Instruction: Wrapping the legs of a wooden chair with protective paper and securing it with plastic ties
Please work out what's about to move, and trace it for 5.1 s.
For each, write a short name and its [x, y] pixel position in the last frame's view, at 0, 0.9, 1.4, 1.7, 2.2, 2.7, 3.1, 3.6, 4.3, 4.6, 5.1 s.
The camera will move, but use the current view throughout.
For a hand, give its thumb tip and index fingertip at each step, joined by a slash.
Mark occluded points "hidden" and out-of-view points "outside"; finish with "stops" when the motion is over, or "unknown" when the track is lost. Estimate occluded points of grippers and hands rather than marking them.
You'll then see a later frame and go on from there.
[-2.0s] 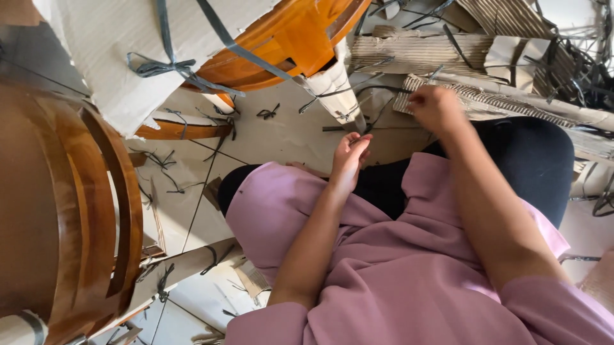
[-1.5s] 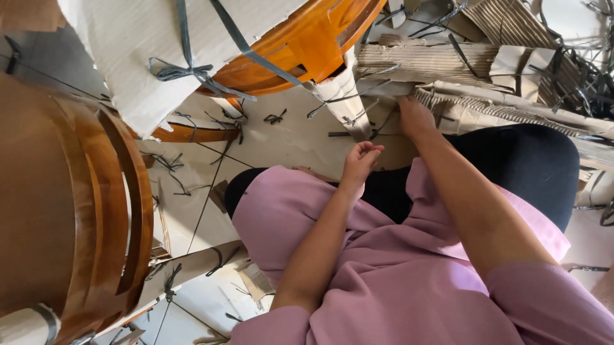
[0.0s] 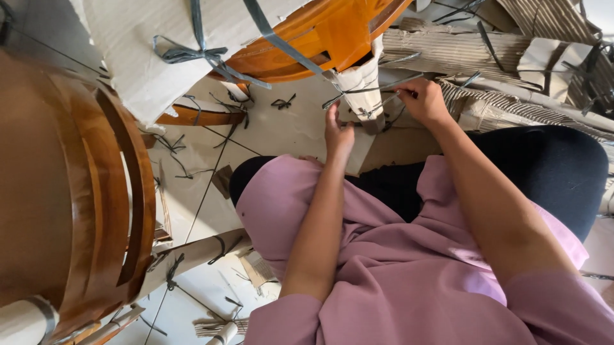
dark gray plastic tie: [379, 103] [379, 102] [373, 121] [375, 131] [381, 124] [382, 122] [386, 121] [402, 80] [361, 116] [349, 107] [381, 120]
left hand: [353, 123]/[336, 100] [354, 116]/[351, 103] [361, 142]/[364, 141] [365, 147]/[368, 145] [382, 132]/[379, 135] [377, 123]/[384, 119] [373, 144]/[376, 140] [346, 125]/[350, 105] [343, 137]/[345, 137] [343, 133]/[343, 129] [361, 132]/[367, 128]
right hand: [398, 93]/[394, 88] [387, 88]/[389, 90] [387, 110]/[393, 115] [396, 124]/[398, 126] [394, 129]/[394, 132] [391, 129]/[394, 132] [405, 107]/[401, 106] [445, 70]/[440, 77] [431, 79]/[433, 79] [417, 137]/[424, 135] [395, 121]/[402, 120]

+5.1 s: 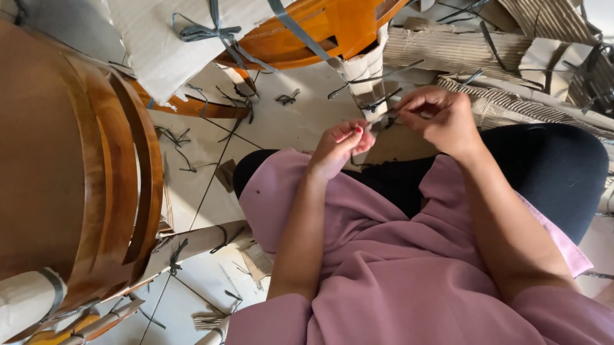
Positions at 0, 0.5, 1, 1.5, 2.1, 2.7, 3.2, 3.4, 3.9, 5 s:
dark gray plastic tie: [382, 117] [373, 134] [390, 123] [465, 72] [386, 103] [384, 103] [379, 106] [375, 119] [383, 128] [376, 125]
left hand: [362, 129]/[368, 126] [362, 127]/[352, 114] [361, 126]/[355, 119] [354, 123]/[347, 118] [349, 130]/[332, 109] [353, 110]/[351, 107] [356, 121]/[350, 126] [363, 131]/[358, 133] [387, 134]/[377, 136] [375, 129]/[373, 125]
right hand: [395, 118]/[402, 117] [382, 133]/[388, 123] [428, 119]/[422, 113] [472, 62]/[469, 60] [399, 95]/[395, 95] [396, 96]/[393, 93] [394, 101]/[391, 98] [393, 110]/[389, 108] [391, 137]/[391, 137] [378, 130]/[381, 129]

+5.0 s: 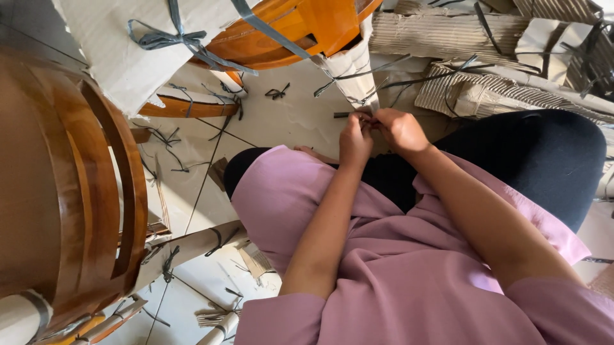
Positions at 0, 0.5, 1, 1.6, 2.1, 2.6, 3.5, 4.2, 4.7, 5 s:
left hand: [369, 124]/[367, 119] [360, 120]/[354, 114] [358, 121]/[353, 115] [359, 122]/[353, 116] [373, 132]/[366, 131] [356, 131]/[361, 128] [375, 129]/[372, 125] [380, 128]/[374, 124] [382, 123]/[376, 123] [378, 123]/[372, 122]
right hand: [372, 124]/[375, 123] [368, 125]/[373, 131] [364, 128]/[370, 133] [372, 128]/[373, 135] [371, 135]/[370, 135] [385, 124]/[385, 121] [389, 119]/[390, 120] [377, 141]/[373, 143] [371, 137]/[373, 136] [375, 128]/[382, 126]

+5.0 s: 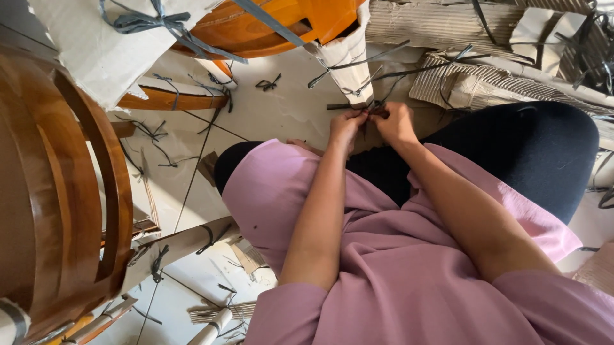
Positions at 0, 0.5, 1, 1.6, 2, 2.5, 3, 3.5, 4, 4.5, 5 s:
dark gray plastic tie: [370, 110] [367, 109] [366, 108] [366, 109] [365, 112] [365, 115] [360, 112] stops
left hand: [372, 110]/[365, 109] [371, 116]/[363, 113] [370, 117]/[364, 112] [366, 113]/[365, 113] [365, 113]/[365, 115] [364, 115]/[366, 119] [363, 118]/[364, 122] [351, 111]/[356, 117] [354, 114]/[360, 116] [355, 113]/[358, 111] [358, 117]/[359, 112]
right hand: [369, 115]/[376, 113] [369, 112]/[369, 108] [367, 112]/[371, 107] [368, 114]/[370, 109] [368, 115]/[364, 112] [369, 124]/[371, 123] [364, 122]/[363, 121] [360, 120]/[359, 118] [354, 114]/[366, 120] [368, 114]/[367, 107] [350, 111]/[359, 107]

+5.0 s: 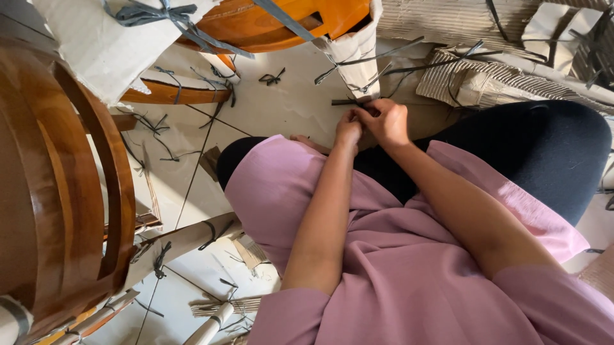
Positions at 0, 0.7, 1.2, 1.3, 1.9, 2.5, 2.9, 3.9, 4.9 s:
right hand: [354, 109]/[364, 105] [364, 115]/[357, 111] [368, 109]/[368, 109] [365, 110]/[367, 108] [368, 105]/[366, 108] [367, 107]/[368, 108] [368, 115]/[369, 110] [370, 115]/[371, 114] [377, 117]/[376, 115]

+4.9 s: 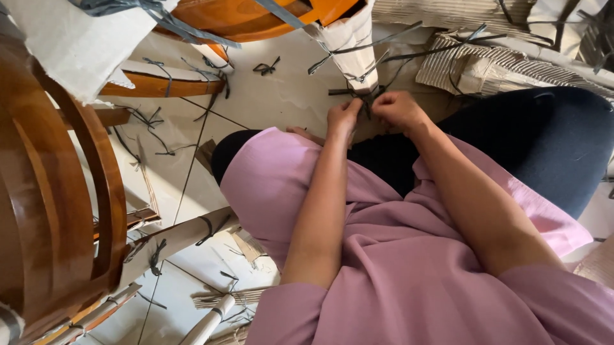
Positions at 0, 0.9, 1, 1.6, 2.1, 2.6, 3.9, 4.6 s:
dark gray plastic tie: [366, 101] [364, 106] [364, 105] [365, 99] [364, 101] [365, 97] [378, 93] [376, 93]
left hand: [360, 103]/[356, 107] [367, 98]/[367, 105] [369, 98]/[370, 104] [362, 103]/[360, 104] [362, 105]/[366, 105] [357, 104]/[357, 105] [375, 95]/[371, 92] [377, 97]/[372, 94]
right hand: [373, 109]/[372, 107] [369, 102]/[371, 104] [368, 103]/[371, 105] [369, 104]/[370, 105] [370, 97]/[374, 99] [374, 99]/[373, 95] [387, 102]/[383, 106] [377, 96]/[379, 91]

